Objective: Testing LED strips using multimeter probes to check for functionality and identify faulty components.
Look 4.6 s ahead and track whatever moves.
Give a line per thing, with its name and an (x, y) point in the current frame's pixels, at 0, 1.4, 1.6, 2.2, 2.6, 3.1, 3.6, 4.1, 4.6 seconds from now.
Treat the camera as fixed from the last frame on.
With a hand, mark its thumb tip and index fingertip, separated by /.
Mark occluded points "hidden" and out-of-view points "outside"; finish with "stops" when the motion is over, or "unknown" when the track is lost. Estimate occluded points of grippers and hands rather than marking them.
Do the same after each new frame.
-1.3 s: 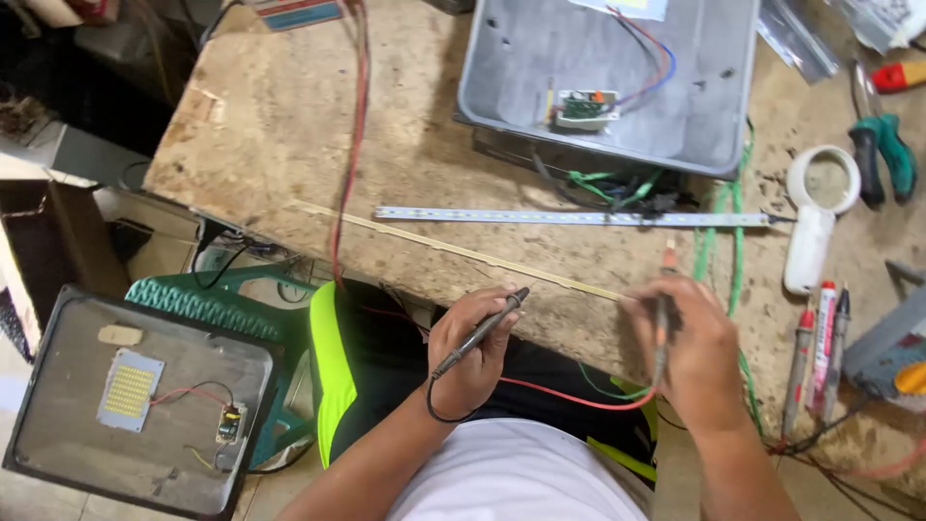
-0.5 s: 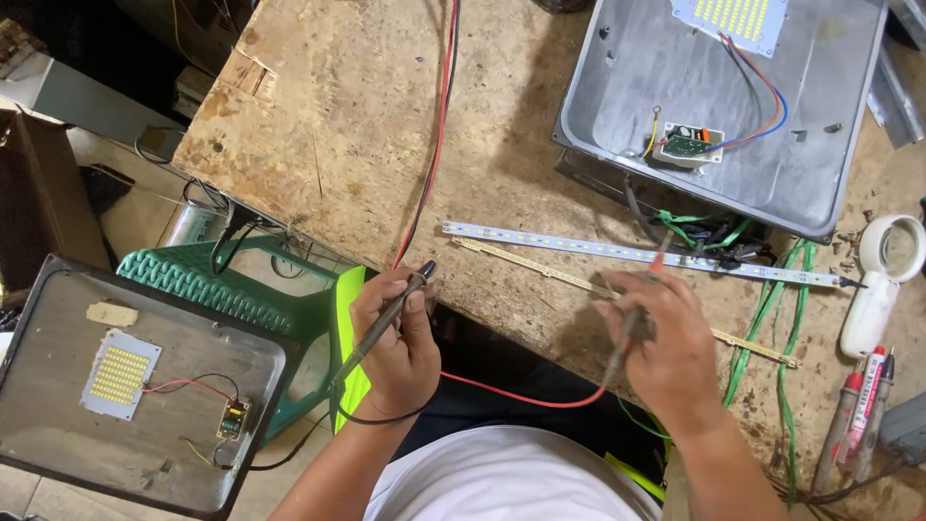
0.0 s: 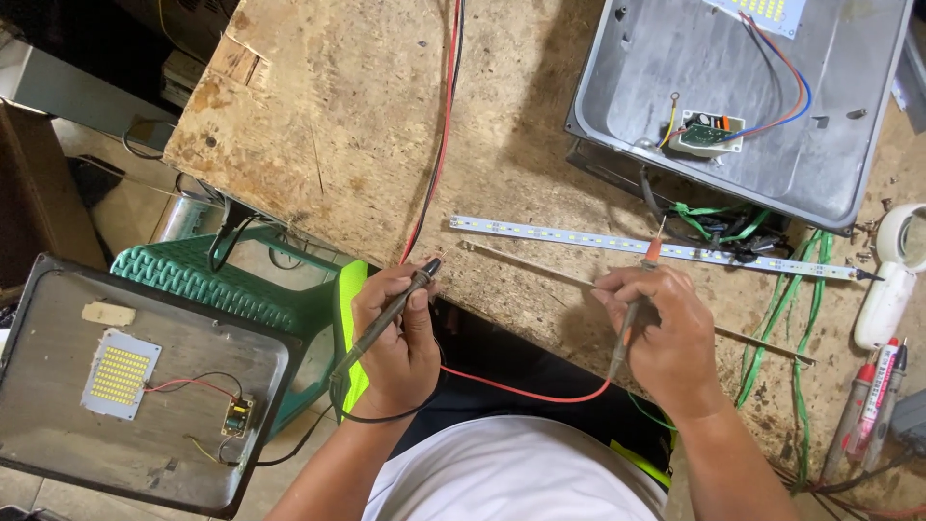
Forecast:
black test probe: (388, 316) (396, 318) (398, 320) (418, 327) (452, 341) stops
red test probe: (634, 307) (638, 312) (638, 313) (640, 314) (592, 371) (560, 340) stops
left hand: (415, 291)/(404, 288) (422, 293)/(413, 291) (424, 292)/(417, 291) (452, 301)/(440, 298) (484, 313)/(471, 304) stops
right hand: (598, 293)/(620, 300) (621, 292)/(618, 300) (619, 292)/(619, 301) (616, 296)/(622, 304) (558, 338)/(548, 304) (525, 310)/(531, 298) stops

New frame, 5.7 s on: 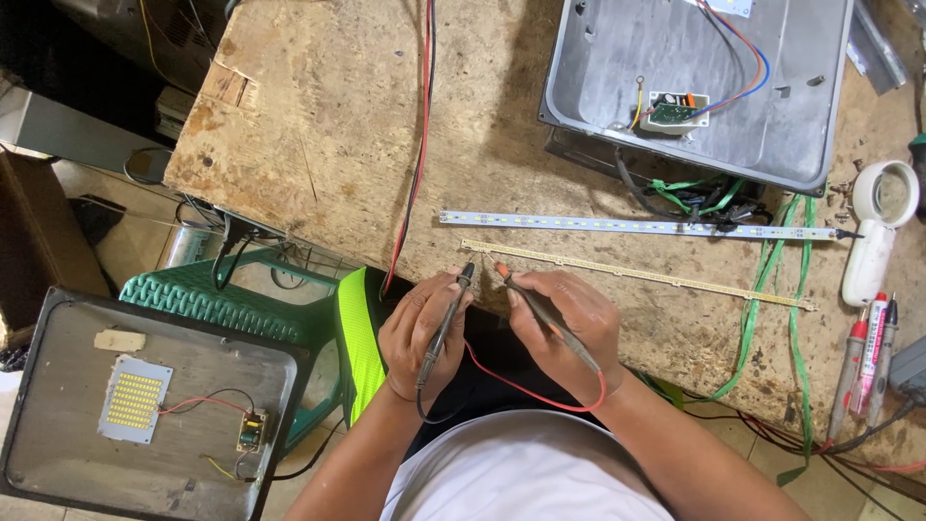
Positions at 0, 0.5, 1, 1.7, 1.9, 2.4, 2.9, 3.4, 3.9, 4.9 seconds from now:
black test probe: (446, 324) (444, 323) (444, 324) (484, 336) (499, 336) (516, 344) (545, 335) (561, 313) (555, 309) (552, 309)
red test probe: (548, 317) (547, 316) (548, 317) (541, 377) (531, 372) (492, 333) (451, 339) (446, 332) stops
left hand: (472, 293)/(461, 284) (471, 293)/(460, 284) (471, 293)/(459, 284) (496, 356)/(484, 348) (489, 355)/(489, 344) (482, 338)/(489, 325) (476, 314)/(461, 304) (468, 304)/(460, 296) stops
right hand: (510, 291)/(514, 280) (506, 291)/(511, 278) (510, 294)/(517, 282) (502, 372)/(504, 334) (498, 365)/(501, 329) (510, 354)/(504, 319) (552, 327)/(541, 303) (530, 298)/(533, 279) (525, 291)/(528, 275) (523, 289)/(527, 274)

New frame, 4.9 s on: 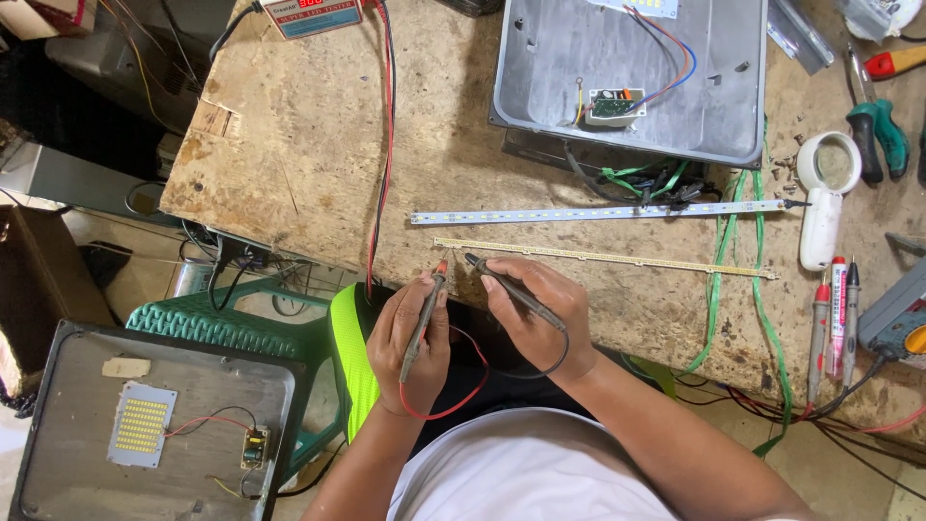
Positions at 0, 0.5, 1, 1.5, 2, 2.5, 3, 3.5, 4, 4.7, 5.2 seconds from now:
black test probe: (515, 291) (516, 291) (541, 288) (531, 283) stops
red test probe: (424, 318) (423, 319) (416, 306) (415, 297) (417, 297) (417, 298) (419, 298) (422, 301) stops
right hand: (486, 275)/(490, 261) (487, 278)/(492, 266) (505, 266)/(512, 261) (499, 259)/(503, 257) stops

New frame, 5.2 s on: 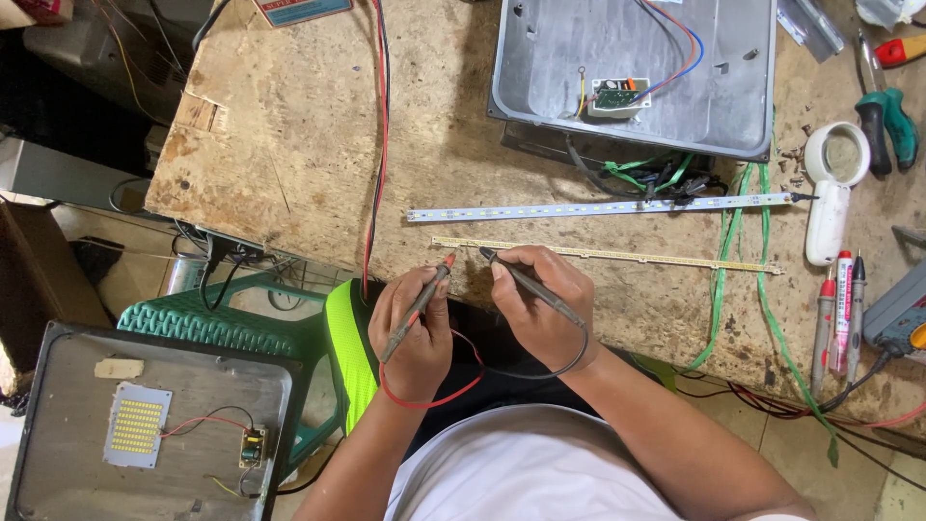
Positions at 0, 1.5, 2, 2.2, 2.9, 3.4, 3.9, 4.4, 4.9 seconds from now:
black test probe: (532, 285) (531, 285) (541, 297) (513, 334) (504, 357) (410, 324) (415, 305) stops
red test probe: (417, 307) (420, 303) (434, 317) (466, 341) (482, 338) (538, 300) (536, 290) stops
left hand: (442, 282)/(431, 274) (443, 279)/(432, 271) (460, 292)/(447, 283) (475, 322)/(472, 302) (477, 328)/(486, 317) (428, 296)/(418, 288) (436, 284)/(427, 274) stops
right hand: (500, 260)/(504, 256) (497, 262)/(501, 258) (511, 272)/(512, 257) (472, 330)/(477, 301) (496, 335)/(471, 307) (540, 280)/(536, 261) (513, 276)/(517, 264) (512, 275)/(514, 269) (510, 275)/(512, 270)

